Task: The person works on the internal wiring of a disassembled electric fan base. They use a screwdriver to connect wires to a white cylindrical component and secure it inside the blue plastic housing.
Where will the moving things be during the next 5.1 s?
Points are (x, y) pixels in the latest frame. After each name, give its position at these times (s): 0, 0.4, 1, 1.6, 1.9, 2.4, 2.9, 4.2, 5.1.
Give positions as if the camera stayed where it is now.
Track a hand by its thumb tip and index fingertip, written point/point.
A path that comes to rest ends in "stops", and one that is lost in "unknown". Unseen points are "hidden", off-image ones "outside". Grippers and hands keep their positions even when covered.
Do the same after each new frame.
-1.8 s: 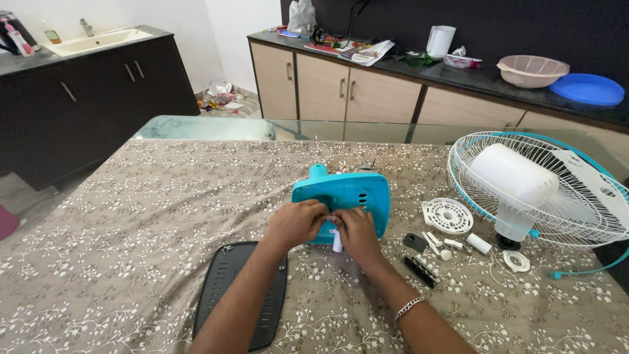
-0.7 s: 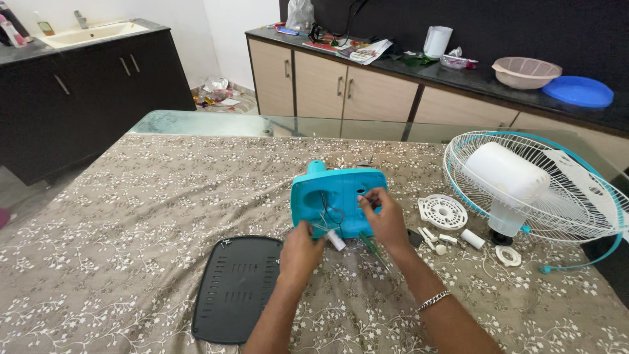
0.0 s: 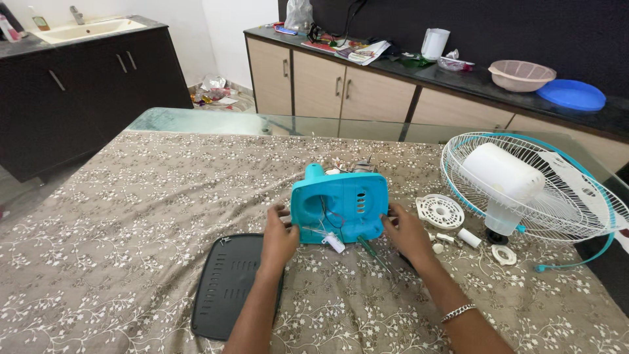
white cylindrical capacitor with wires: (334, 242) (336, 242) (338, 240) (335, 238) (338, 229) (344, 226) (336, 233) (349, 229) (347, 229)
left hand: (296, 221)/(284, 204) (338, 250)/(315, 235) (344, 250)/(328, 232) (334, 229)/(325, 226) (330, 230)/(323, 222) (316, 227)/(309, 218) (317, 226)/(319, 212) (272, 258)/(272, 254) (276, 248)/(268, 246)
right hand: (381, 217)/(386, 207) (396, 240)/(404, 233) (404, 255)/(414, 240) (336, 259)/(337, 228) (338, 238)/(337, 219) (340, 235)/(345, 221) (335, 243)/(340, 226) (346, 232)/(352, 222) (345, 234)/(351, 223)

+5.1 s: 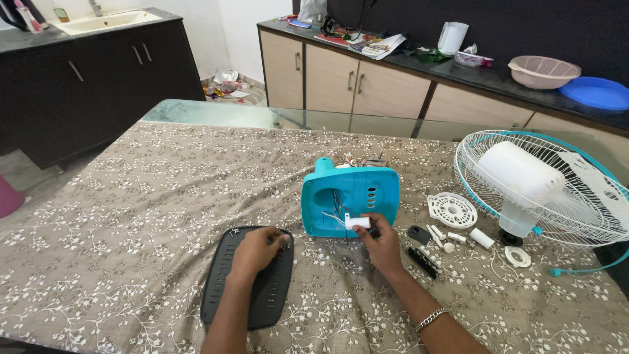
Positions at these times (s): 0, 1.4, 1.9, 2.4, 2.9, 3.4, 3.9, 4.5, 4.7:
white cylindrical capacitor with wires: (358, 223) (357, 225) (345, 236) (341, 246) (341, 246) (345, 245) (350, 221) (350, 200) (351, 199)
left hand: (286, 239)/(278, 237) (288, 256)/(283, 247) (287, 249)/(282, 246) (340, 228)/(338, 222) (354, 230)/(354, 219) (339, 254)/(342, 239) (348, 227)/(341, 215) (348, 203)/(343, 192) (347, 202)/(345, 190)
right hand: (355, 228)/(361, 218) (353, 230)/(358, 220) (339, 244)/(349, 233) (355, 229)/(349, 221) (362, 224)/(354, 227) (362, 228)/(358, 224) (372, 216)/(368, 214) (357, 197)/(354, 190) (356, 197)/(354, 192)

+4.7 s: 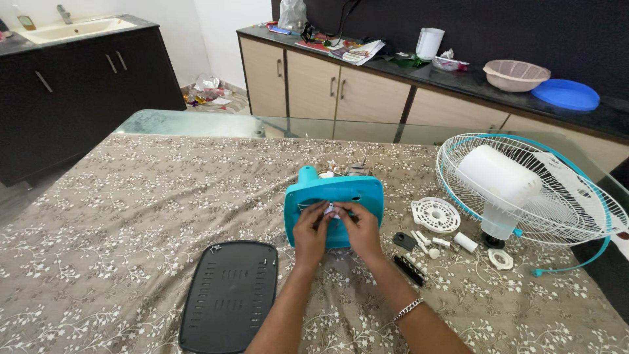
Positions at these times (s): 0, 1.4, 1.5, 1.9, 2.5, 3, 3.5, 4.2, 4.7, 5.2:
right hand: (339, 209)/(336, 203) (330, 210)/(332, 204) (330, 210)/(330, 204) (329, 209)/(330, 204) (332, 214)/(328, 206) (327, 212)/(331, 207) (327, 210)/(337, 206) (372, 205)/(374, 195) (369, 215)/(395, 201) (365, 266)/(366, 248)

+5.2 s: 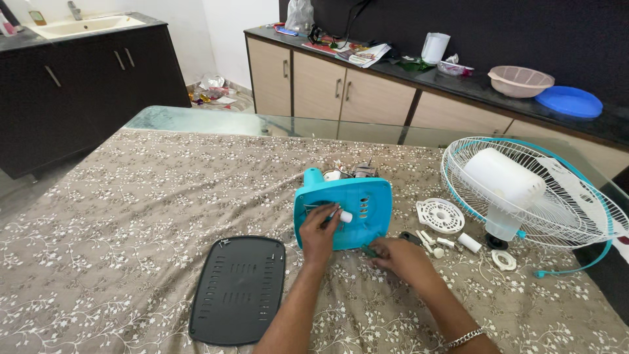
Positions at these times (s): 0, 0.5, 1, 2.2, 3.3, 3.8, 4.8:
green-handled screwdriver: (372, 254) (355, 226) (348, 230) (347, 222) stops
left hand: (339, 214)/(337, 205) (337, 213)/(334, 205) (337, 213)/(334, 205) (336, 213)/(334, 205) (334, 214)/(332, 202) (336, 215)/(332, 203) (331, 220)/(324, 204)
right hand: (372, 263)/(372, 246) (345, 230)/(355, 220) (339, 231)/(346, 223) (343, 227)/(343, 220) (341, 236)/(336, 226) (341, 238)/(332, 229) (344, 231)/(334, 220)

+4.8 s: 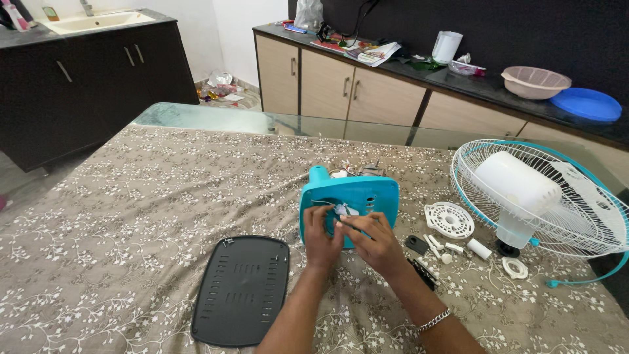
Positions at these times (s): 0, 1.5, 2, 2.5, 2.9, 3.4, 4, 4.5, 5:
green-handled screwdriver: (353, 222) (360, 225) (348, 223) (349, 223) (351, 223) (351, 221) (350, 222) (353, 236) (359, 231)
left hand: (337, 221)/(330, 205) (303, 205)/(303, 202) stops
right hand: (350, 234)/(340, 223) (353, 229)/(360, 219) (342, 239)/(342, 234) (343, 239)/(347, 232) (345, 240)/(338, 233) (342, 232)/(343, 226) (348, 233)/(343, 228) (348, 237)/(342, 230) (345, 226)/(350, 217)

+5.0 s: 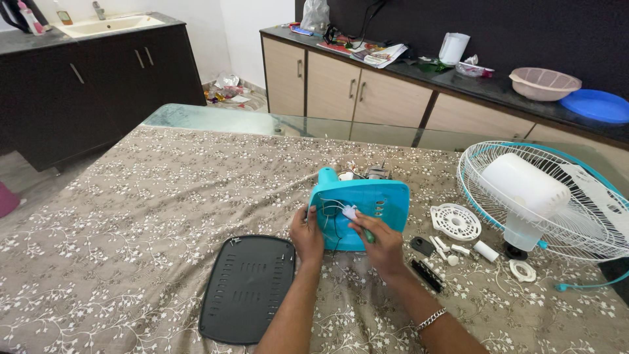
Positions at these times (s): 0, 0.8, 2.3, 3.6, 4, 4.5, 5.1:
green-handled screwdriver: (367, 232) hidden hidden (399, 260) (399, 260) (399, 260) hidden
thin dark wires: (334, 227) (334, 227) (336, 223) (341, 227) (342, 223) (344, 221) (349, 218)
left hand: (313, 205)/(311, 206) (307, 208)/(311, 211) (343, 222)/(336, 216) (333, 211)/(333, 208) (335, 210)/(336, 211) (328, 210)/(338, 205) (332, 211)/(341, 208)
right hand: (352, 227)/(357, 218) (377, 239)/(379, 219) (366, 215)/(363, 210) (347, 239)/(346, 230) (351, 231)/(350, 223) (361, 222)/(360, 218) (374, 214)/(375, 210)

